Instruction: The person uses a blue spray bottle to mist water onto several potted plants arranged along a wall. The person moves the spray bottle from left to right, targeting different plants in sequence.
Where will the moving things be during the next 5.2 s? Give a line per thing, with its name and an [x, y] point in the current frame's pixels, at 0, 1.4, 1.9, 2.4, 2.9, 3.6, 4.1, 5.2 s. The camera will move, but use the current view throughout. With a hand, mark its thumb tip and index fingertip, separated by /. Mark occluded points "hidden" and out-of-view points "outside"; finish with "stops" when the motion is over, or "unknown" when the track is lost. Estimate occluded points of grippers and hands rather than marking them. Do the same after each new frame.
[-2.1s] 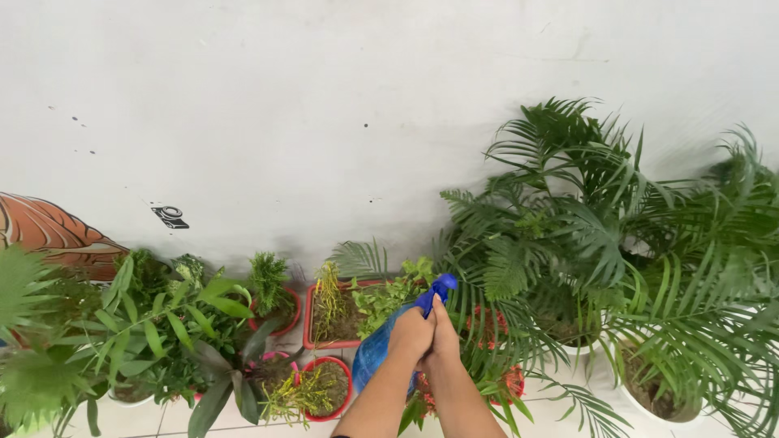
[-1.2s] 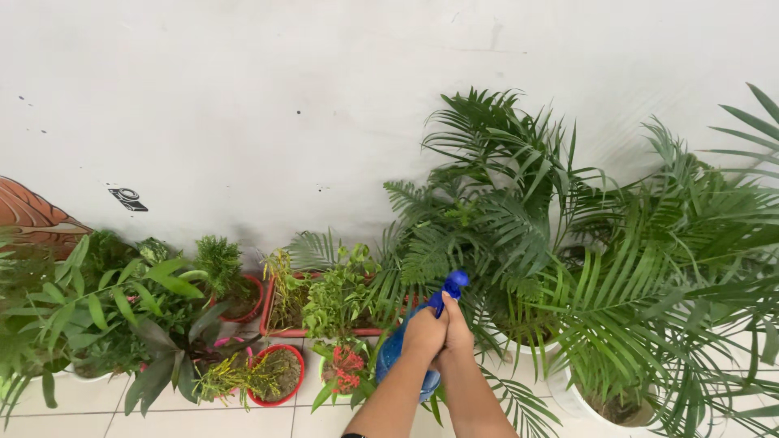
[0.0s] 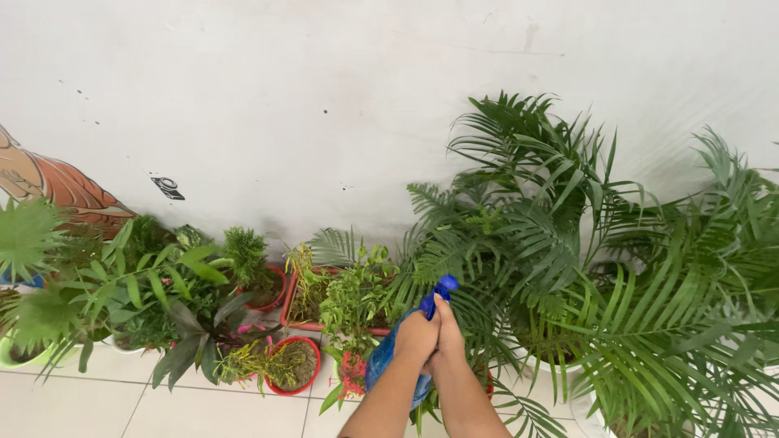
blue spray bottle: [387, 350] [381, 349] [370, 345] [305, 324] [264, 339] [266, 345] [272, 349] [288, 345]
left hand: [440, 308]/[428, 321] [430, 313]/[422, 317] [421, 310]/[414, 314] [354, 292]/[350, 297] [319, 305]/[313, 312] [320, 315]/[318, 326] [325, 320]/[323, 329] [346, 326]/[342, 331]
right hand: [438, 294]/[422, 308] [428, 298]/[420, 310] [420, 296]/[412, 307] [357, 279]/[344, 290] [322, 297]/[308, 304] [316, 305]/[309, 316] [321, 309]/[311, 320] [347, 314]/[333, 321]

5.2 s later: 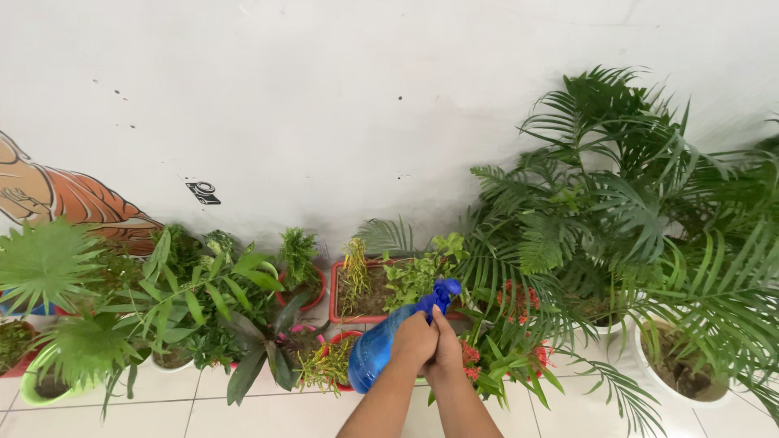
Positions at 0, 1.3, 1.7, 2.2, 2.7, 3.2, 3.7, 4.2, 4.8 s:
blue spray bottle: [380, 344] [573, 375] [564, 386] [555, 386] [538, 396] [470, 414] outside outside outside
left hand: [436, 317]/[427, 322] [565, 304]/[566, 319] [548, 318]/[553, 341] [536, 313]/[539, 338] [529, 322]/[526, 344] [512, 360]/[507, 381] [483, 386]/[483, 409] [479, 389]/[474, 416] [480, 389]/[475, 416]
right hand: [437, 305]/[420, 314] [556, 300]/[549, 312] [547, 315]/[539, 330] [540, 316]/[529, 330] [536, 323]/[521, 333] [513, 364]/[506, 366] [484, 390]/[477, 393] [478, 394]/[468, 402] [478, 394]/[470, 402]

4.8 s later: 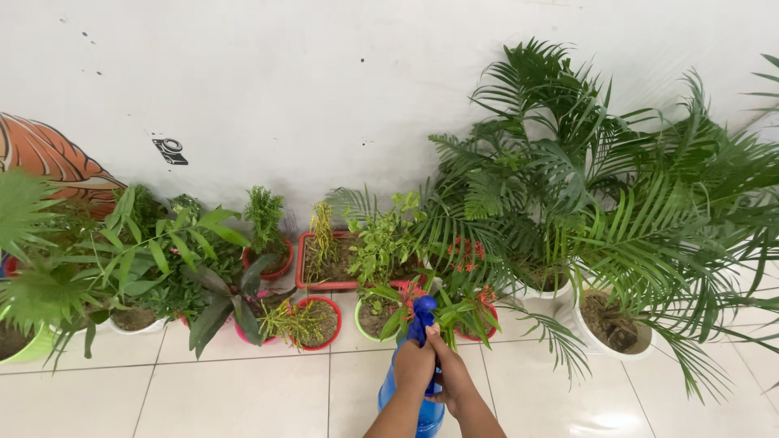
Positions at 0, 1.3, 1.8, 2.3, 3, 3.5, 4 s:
blue spray bottle: [391, 384] [464, 380] [475, 382] [476, 385] [475, 360] [474, 356] [475, 364]
left hand: [434, 327]/[429, 355] [496, 325]/[489, 340] [503, 330]/[494, 347] [501, 330]/[490, 348] [501, 302]/[493, 319] [503, 296]/[494, 315] [504, 307]/[496, 324]
right hand: [431, 331]/[426, 344] [500, 327]/[487, 337] [507, 332]/[496, 342] [506, 334]/[493, 343] [503, 307]/[491, 316] [506, 299]/[492, 310] [509, 311]/[497, 318]

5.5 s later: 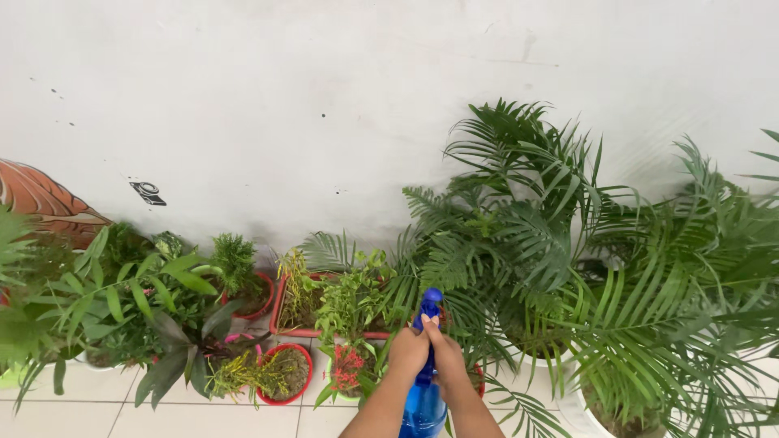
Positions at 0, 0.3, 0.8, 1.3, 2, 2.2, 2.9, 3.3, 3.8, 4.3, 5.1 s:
blue spray bottle: [424, 389] [416, 383] [418, 380] [438, 372] [487, 343] [492, 341] [504, 347] [510, 340] [494, 329] [472, 314] [465, 294]
left hand: [432, 319]/[424, 343] [428, 315]/[424, 333] [437, 313]/[430, 331] [460, 300]/[449, 322] [495, 272]/[486, 297] [497, 271]/[488, 299] [503, 276]/[496, 296] [506, 270]/[502, 293] [490, 260]/[487, 282] [470, 245]/[468, 266] [463, 228]/[464, 254]
right hand: [428, 323]/[424, 337] [425, 315]/[416, 327] [431, 312]/[424, 326] [452, 300]/[445, 315] [491, 271]/[480, 290] [493, 272]/[482, 292] [501, 276]/[491, 296] [504, 271]/[494, 291] [489, 260]/[480, 277] [468, 245]/[463, 265] [459, 229]/[454, 251]

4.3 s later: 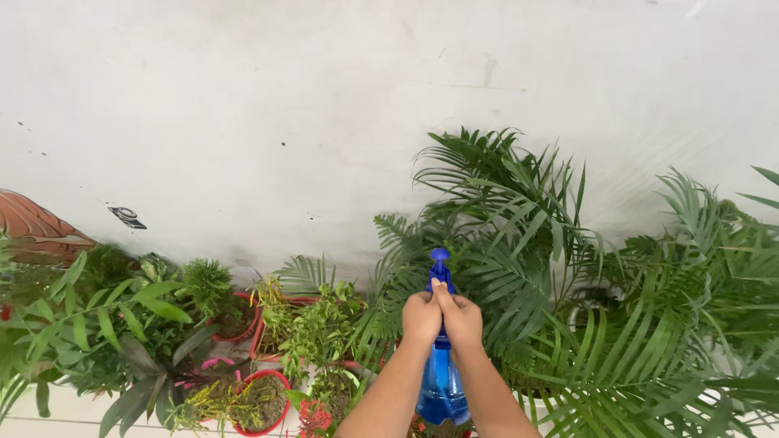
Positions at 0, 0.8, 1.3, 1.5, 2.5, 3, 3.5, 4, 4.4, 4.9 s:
blue spray bottle: [441, 363] [432, 341] [439, 359] [443, 366] [480, 414] [492, 425] [472, 421] [447, 413] [433, 406] [421, 403]
left hand: [442, 284]/[442, 305] [434, 266]/[435, 293] [446, 286]/[444, 311] [452, 294]/[450, 319] [489, 327]/[483, 350] [504, 341]/[498, 360] [488, 339]/[480, 355] [459, 332]/[454, 350] [441, 323]/[438, 336] [426, 322]/[425, 340]
right hand: [438, 285]/[435, 305] [428, 267]/[425, 290] [441, 285]/[437, 308] [447, 292]/[442, 312] [490, 325]/[477, 338] [501, 339]/[488, 348] [486, 336]/[475, 348] [453, 331]/[449, 342] [431, 327]/[430, 334] [415, 327]/[415, 334]

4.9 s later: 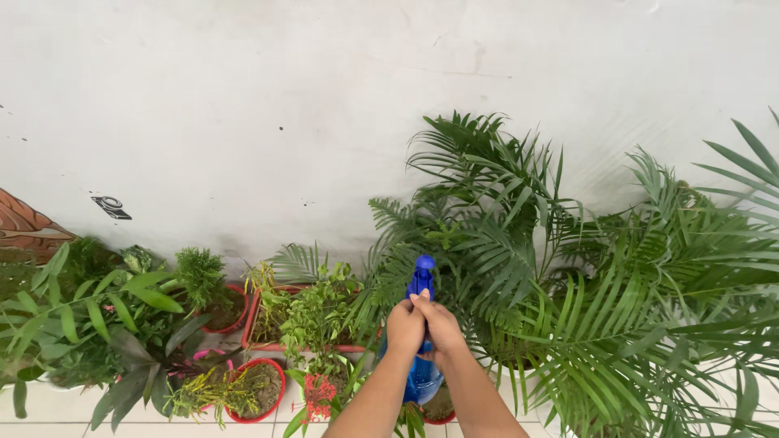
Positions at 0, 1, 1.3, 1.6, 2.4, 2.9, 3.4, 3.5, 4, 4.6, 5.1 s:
blue spray bottle: [422, 366] [421, 367] [418, 363] [424, 361] [448, 360] [454, 368] [459, 366] [459, 366] [451, 368] [441, 364] [443, 340]
left hand: [424, 293]/[423, 311] [420, 287]/[421, 313] [424, 290]/[421, 306] [431, 283]/[429, 307] [465, 290]/[458, 306] [472, 300]/[465, 314] [479, 297]/[469, 317] [479, 300]/[470, 315] [469, 300]/[462, 315] [454, 292]/[447, 307] [451, 268]/[447, 286]
right hand: [416, 296]/[414, 305] [407, 293]/[410, 307] [412, 293]/[414, 300] [418, 289]/[422, 300] [452, 290]/[453, 301] [461, 299]/[460, 307] [469, 295]/[467, 309] [469, 295]/[466, 309] [458, 299]/[458, 309] [443, 293]/[443, 305] [446, 266]/[440, 280]

